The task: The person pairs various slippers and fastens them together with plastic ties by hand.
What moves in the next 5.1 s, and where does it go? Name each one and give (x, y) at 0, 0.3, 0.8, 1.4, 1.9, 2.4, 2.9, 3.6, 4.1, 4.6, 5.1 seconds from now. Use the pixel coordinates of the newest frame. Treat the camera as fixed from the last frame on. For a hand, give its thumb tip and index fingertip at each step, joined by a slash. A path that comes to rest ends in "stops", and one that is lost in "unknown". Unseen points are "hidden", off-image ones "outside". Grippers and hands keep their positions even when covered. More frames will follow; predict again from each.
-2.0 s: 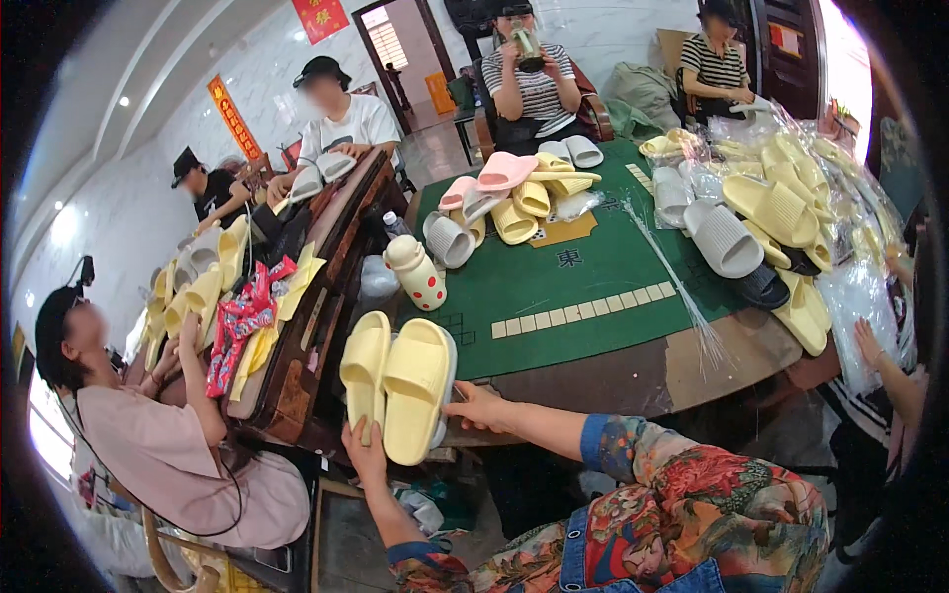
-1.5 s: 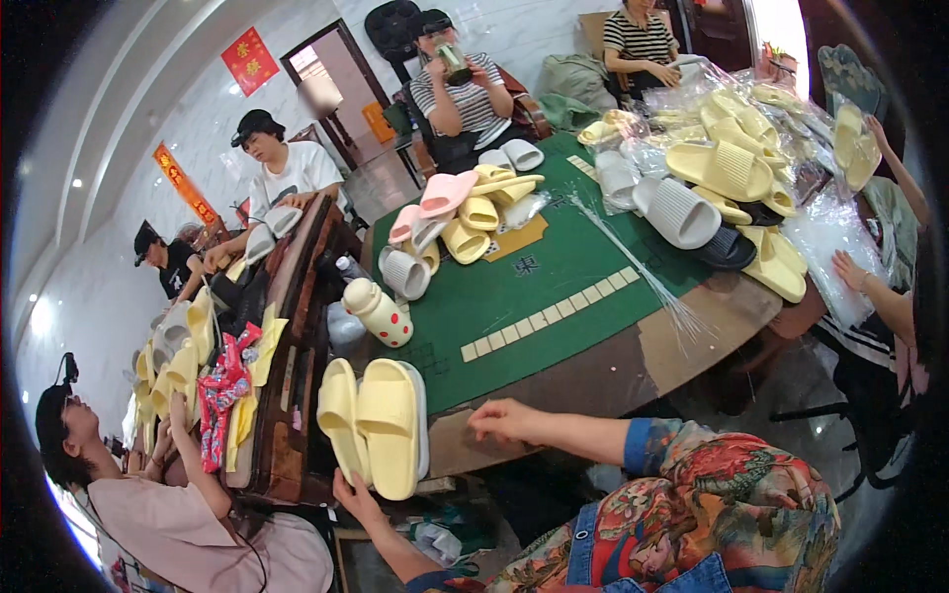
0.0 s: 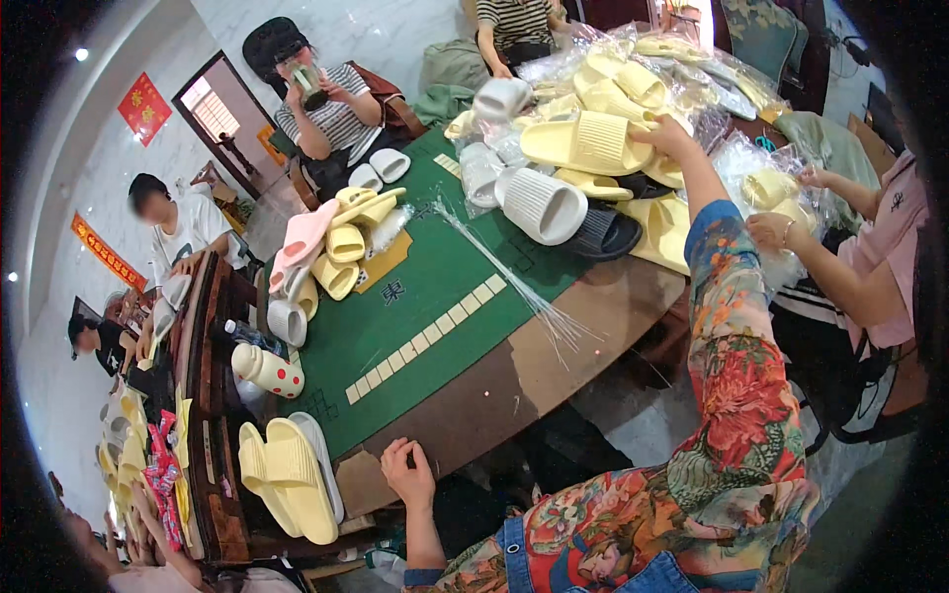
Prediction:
yellow slipper: hidden hidden (383, 276) (394, 421) (390, 412) stops
yellow slipper: (587, 144) (584, 132) (466, 338) (455, 397) (444, 400) stops
left hand: (418, 445)/(413, 444) (418, 443)/(413, 443) (348, 436)/(358, 425) (405, 465)/(380, 459) (432, 405)/(400, 396) (429, 395)/(407, 396) (430, 394)/(407, 393) (424, 400)/(406, 397) stops
right hand: (632, 136)/(654, 117) (621, 113)/(642, 101) (478, 247)/(462, 212) (420, 303)/(418, 273) (435, 369)/(445, 339) (391, 352)/(392, 342) (396, 331)/(399, 327) (426, 330)/(433, 331) (418, 311)/(416, 315) (422, 331)/(423, 332) (414, 316)/(413, 314)

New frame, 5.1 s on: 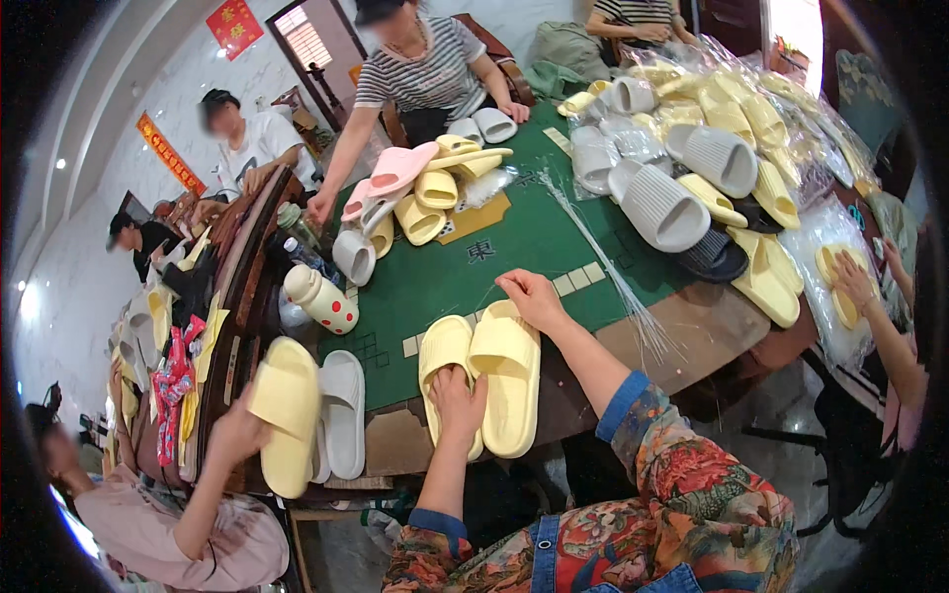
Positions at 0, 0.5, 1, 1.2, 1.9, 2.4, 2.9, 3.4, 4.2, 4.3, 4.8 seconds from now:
yellow slipper: (448, 374) (449, 376) (445, 374) (449, 378) (433, 380) (279, 417) (274, 397) (289, 420) stops
yellow slipper: (506, 377) (506, 379) (505, 379) (505, 384) (499, 386) (326, 412) (321, 413) (329, 412) stops
yellow slipper: hidden hidden hidden (703, 149) (703, 149) (703, 149) (703, 149) (703, 149) (696, 111) (664, 74) (557, 349)
thin clear plastic tie: (486, 291) hidden hidden hidden (521, 298) (504, 306) hidden hidden hidden hidden hidden
left hand: (485, 378)/(465, 372) (486, 378)/(465, 371) (451, 368)/(454, 374) (452, 376)/(456, 379) (458, 376)/(449, 372) (298, 406)/(283, 400) (297, 427)/(274, 420) (489, 402)/(469, 381) (485, 401)/(481, 394) (484, 400)/(480, 394) (413, 397)/(414, 377)
right hand: (503, 285)/(501, 283) (503, 315)/(501, 310) (496, 313)/(502, 310) (496, 317)/(503, 316) (520, 288)/(525, 289) (513, 297)/(520, 297) (505, 300)/(512, 301) (550, 270)/(551, 273) (727, 98)/(741, 106) (698, 63)/(710, 71) (572, 260)/(575, 267)

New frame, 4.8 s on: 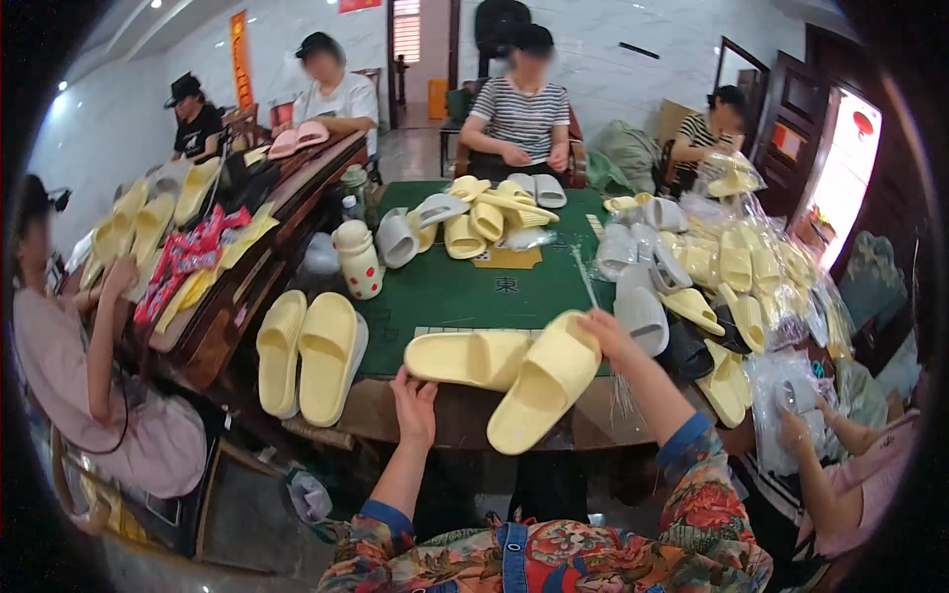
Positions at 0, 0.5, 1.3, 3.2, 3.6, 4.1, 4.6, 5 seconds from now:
yellow slipper: (472, 359) (485, 372) (467, 400) (455, 376) (456, 380) (444, 368) (451, 364) (532, 299)
yellow slipper: (544, 381) (538, 407) (524, 380) (505, 393) (505, 393) (497, 387) stops
left hand: (407, 379)/(410, 365) (450, 355)/(432, 333) (457, 408)/(435, 394) (492, 381)/(471, 364) (486, 386)/(470, 377) (480, 368)/(460, 365) (471, 385)/(462, 370) (540, 466)/(608, 438)
right hand: (581, 316)/(580, 323) (568, 358)/(568, 368) (526, 341)/(535, 338) (509, 308)/(516, 309) (525, 316)/(526, 320) (512, 337)/(519, 338) stops

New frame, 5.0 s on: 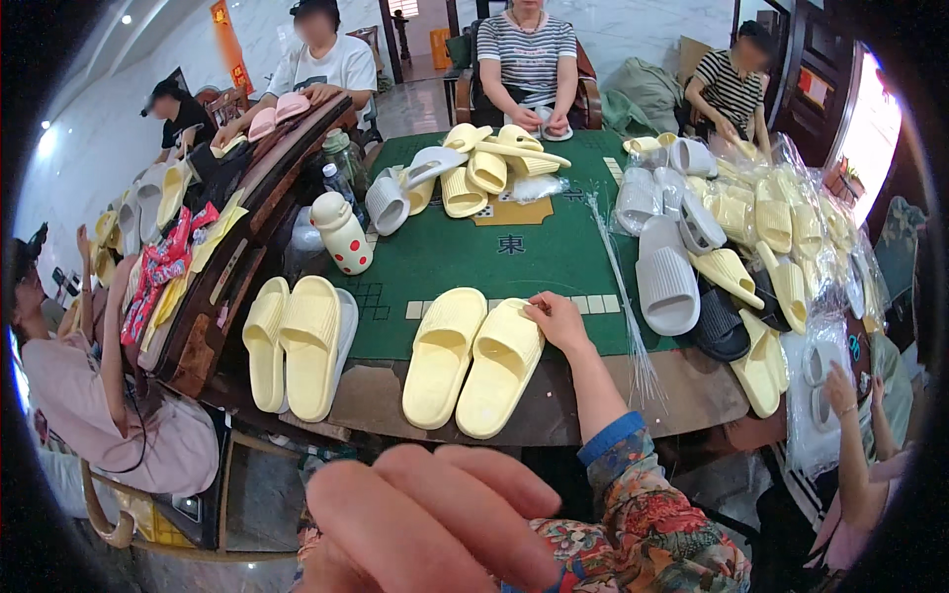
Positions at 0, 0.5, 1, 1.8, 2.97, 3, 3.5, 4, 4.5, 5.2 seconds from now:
yellow slipper: (442, 356) (442, 356) (442, 356) (447, 348) (427, 353) (422, 356) (262, 320) (269, 321) (267, 345) (267, 345)
yellow slipper: (500, 366) (500, 366) (499, 365) (497, 367) (488, 380) (481, 386) (306, 338) (312, 345) (313, 355) (313, 355)
thin clear plastic tie: hidden hidden hidden hidden (548, 296) (549, 295) (543, 297) hidden hidden (416, 351)
left hand: outside outside outside (480, 386)/(462, 368) (466, 363)/(453, 351) (457, 368)/(445, 355) (280, 333)/(269, 332) (293, 357)/(267, 343) (513, 379)/(512, 359) (422, 355)/(428, 355)
right hand: (526, 310)/(533, 304) (528, 308)/(534, 304) (527, 307)/(533, 303) (527, 305)/(536, 304) (557, 271)/(552, 280) (557, 272)/(553, 281) (547, 289)/(544, 296) (544, 284)/(543, 294) (486, 324)/(468, 329) (697, 227)/(723, 210)

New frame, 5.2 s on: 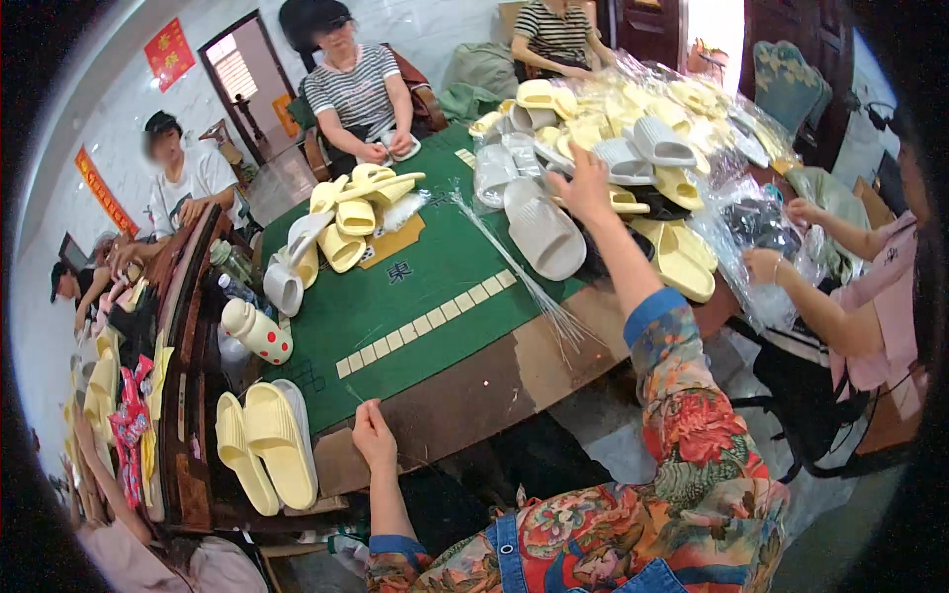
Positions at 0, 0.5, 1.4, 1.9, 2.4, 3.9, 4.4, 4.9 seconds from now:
light gray slipper: (543, 230) (543, 230) (543, 230) (543, 230) (482, 272) (377, 423) stops
light gray slipper: (623, 160) (575, 147) (563, 220) (522, 283) (533, 277) (414, 380) stops
bundle of clear plastic ties: (520, 274) (520, 274) (520, 274) (430, 304) (425, 295) stops
thin clear plastic tie: (360, 400) (358, 394) (355, 397) (355, 396) (356, 399) (405, 444) (453, 435) (449, 449)
left hand: (366, 402)/(373, 399) (370, 401)/(379, 399) (369, 400)/(378, 398) (368, 403)/(378, 401) (369, 404)/(379, 402) (396, 450)/(412, 445) (443, 461)/(453, 457) (394, 504)/(402, 502)
right hand: (552, 173)/(569, 145) (587, 174)/(588, 181) (563, 249)/(568, 258) (462, 349)/(456, 338) (497, 256)/(502, 234) (409, 418)/(395, 403) (447, 347)/(435, 357) (532, 297)/(519, 302)

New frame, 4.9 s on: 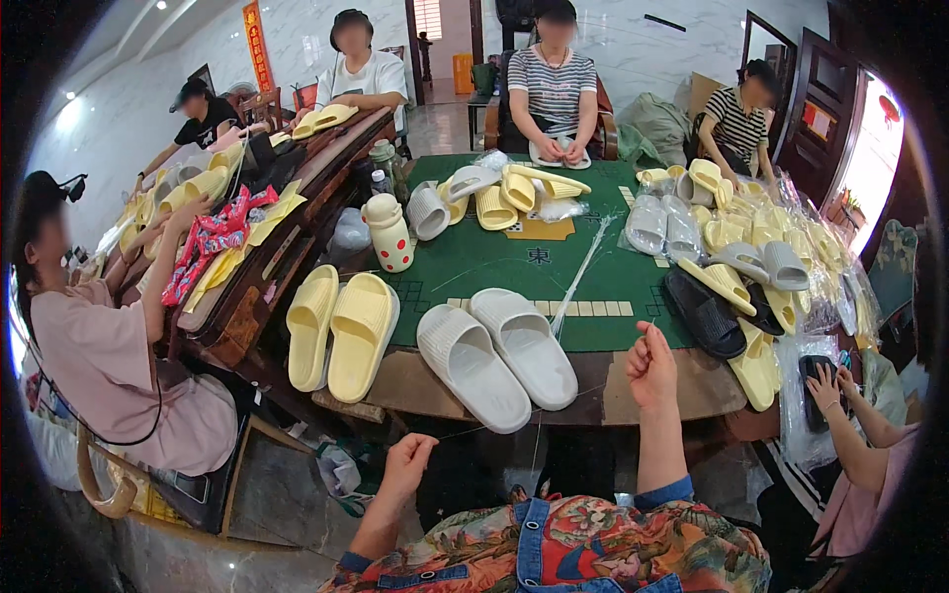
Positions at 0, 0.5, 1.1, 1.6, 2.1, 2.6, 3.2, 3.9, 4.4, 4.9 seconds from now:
light gray slipper: (472, 366) (472, 366) (468, 369) (444, 328) (440, 327) (433, 330) (427, 333) (317, 310) (301, 318) (298, 318)
light gray slipper: (523, 345) (523, 345) (523, 345) (492, 361) (489, 358) (486, 354) (484, 353) (373, 323) (347, 325) (341, 320)
thin clear plastic tie: (519, 415) (515, 409) (598, 432) (644, 365) (616, 451) (619, 452) (618, 456) (611, 462) (607, 465) (603, 463)
left hand: (431, 440)/(437, 444) (515, 418)/(508, 418) (495, 352)/(460, 332) (473, 341)/(463, 325) (458, 348)/(449, 335) (451, 345)/(443, 337) (449, 345)/(439, 335) (337, 325)/(326, 315) (316, 324)/(299, 321) (312, 315)/(299, 315)
right hand: (652, 327)/(640, 326) (528, 405)/(519, 415) (606, 372)/(597, 374) (647, 354)/(639, 357) (631, 358)/(625, 360) stops

